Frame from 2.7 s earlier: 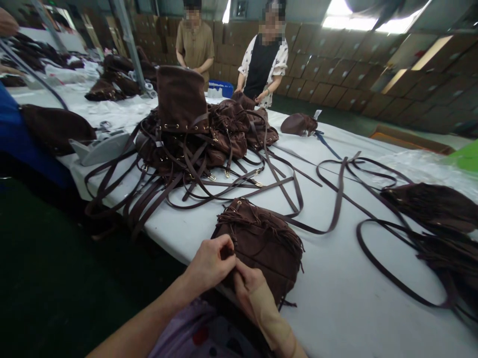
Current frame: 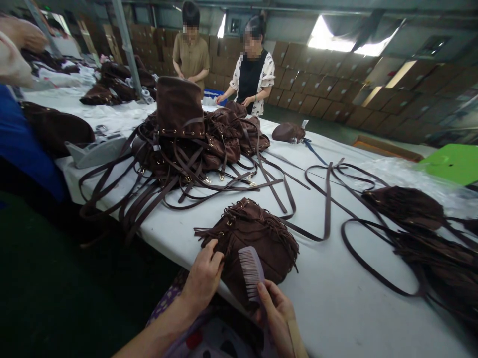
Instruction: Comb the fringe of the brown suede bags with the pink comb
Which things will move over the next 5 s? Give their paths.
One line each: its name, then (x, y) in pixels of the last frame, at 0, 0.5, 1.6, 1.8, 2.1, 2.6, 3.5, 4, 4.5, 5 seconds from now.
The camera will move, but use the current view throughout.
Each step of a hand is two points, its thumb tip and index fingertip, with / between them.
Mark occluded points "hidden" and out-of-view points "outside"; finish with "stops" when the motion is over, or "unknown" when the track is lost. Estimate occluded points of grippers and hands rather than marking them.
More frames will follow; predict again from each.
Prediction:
pink comb: (252, 273) (268, 258) (253, 245) (234, 252) (236, 250) (241, 246) (280, 295) (266, 221) (258, 222) (241, 256)
fringed brown suede bag: (252, 249) (250, 251) (251, 252) (248, 246) (243, 248) (248, 252) (248, 234) (242, 237) (243, 232) (243, 228)
left hand: (219, 260)/(223, 258) (230, 271)/(223, 262) (238, 261)/(233, 272) (240, 248)/(234, 257) (253, 228)/(245, 239) (247, 258)/(249, 260) (245, 215)/(242, 221) (252, 218)/(251, 218) (248, 219)/(253, 218) (250, 212)/(255, 209)
right hand: (258, 282)/(253, 285) (284, 277)/(280, 271) (266, 256)/(262, 240) (245, 263)/(239, 246) (238, 255)/(230, 258) (250, 256)/(244, 240) (305, 304)/(300, 283) (266, 232)/(274, 212) (258, 230)/(261, 219) (235, 242)/(232, 249)

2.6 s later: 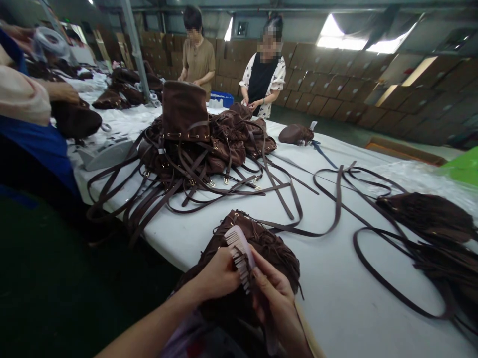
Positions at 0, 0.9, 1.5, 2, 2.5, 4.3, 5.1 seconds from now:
pink comb: (243, 257) (285, 313) (270, 230) (262, 231) (242, 268) (246, 300) (235, 276)
fringed brown suede bag: (250, 264) (251, 242) (244, 248) (245, 243) (245, 239) (246, 242) (231, 240)
left hand: (250, 270)/(251, 273) (248, 223)/(245, 228) (255, 227)/(254, 227) (250, 229)/(256, 228) (252, 222)/(258, 219) (259, 265)/(246, 272) (227, 276)/(220, 282)
right hand: (252, 269)/(246, 250) (312, 325)/(307, 300) (270, 243)/(279, 221) (261, 240)/(265, 227) (237, 252)/(234, 259) (260, 305)/(250, 302) (253, 281)/(245, 274)

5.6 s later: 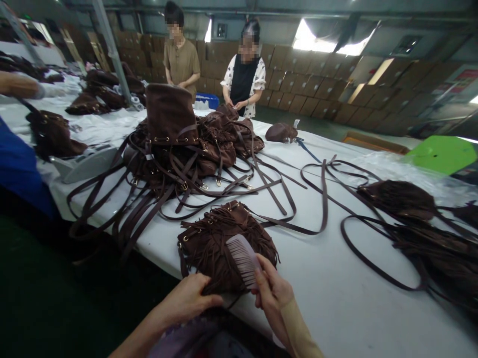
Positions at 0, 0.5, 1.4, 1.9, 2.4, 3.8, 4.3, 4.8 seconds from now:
pink comb: (246, 263) (247, 261) (250, 256) (260, 263) (322, 306) (260, 230) (270, 233) (260, 276)
fringed brown suede bag: (226, 249) (223, 254) (239, 250) (243, 233) (245, 220) (253, 220) (252, 227) (242, 225)
left hand: (220, 297)/(213, 301) (225, 268)/(216, 275) (251, 289)/(258, 249) (263, 232)/(257, 235) (256, 221)/(253, 223) (264, 232)/(261, 238) (268, 215)/(257, 177) unknown
right hand: (259, 265)/(255, 256) (226, 286)/(220, 260) (268, 251)/(249, 257) (271, 264)/(261, 254) (328, 307)/(308, 294) (259, 242)/(257, 227) (278, 240)/(265, 234) (274, 282)/(260, 261)

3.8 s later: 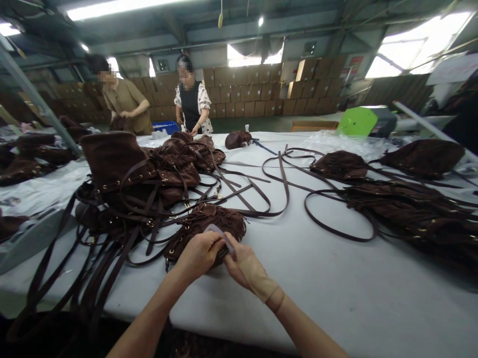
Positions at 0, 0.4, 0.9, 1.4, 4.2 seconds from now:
pink comb: (224, 240) (224, 241) (230, 286) (217, 341) hidden
fringed brown suede bag: (207, 235) (207, 242) (206, 241) (206, 241) (210, 251)
left hand: (224, 240)/(224, 247) (209, 227)/(194, 195) unknown
right hand: (224, 252)/(222, 238) (229, 245)/(223, 243) (238, 287)/(232, 270) (246, 337)/(240, 314) unknown

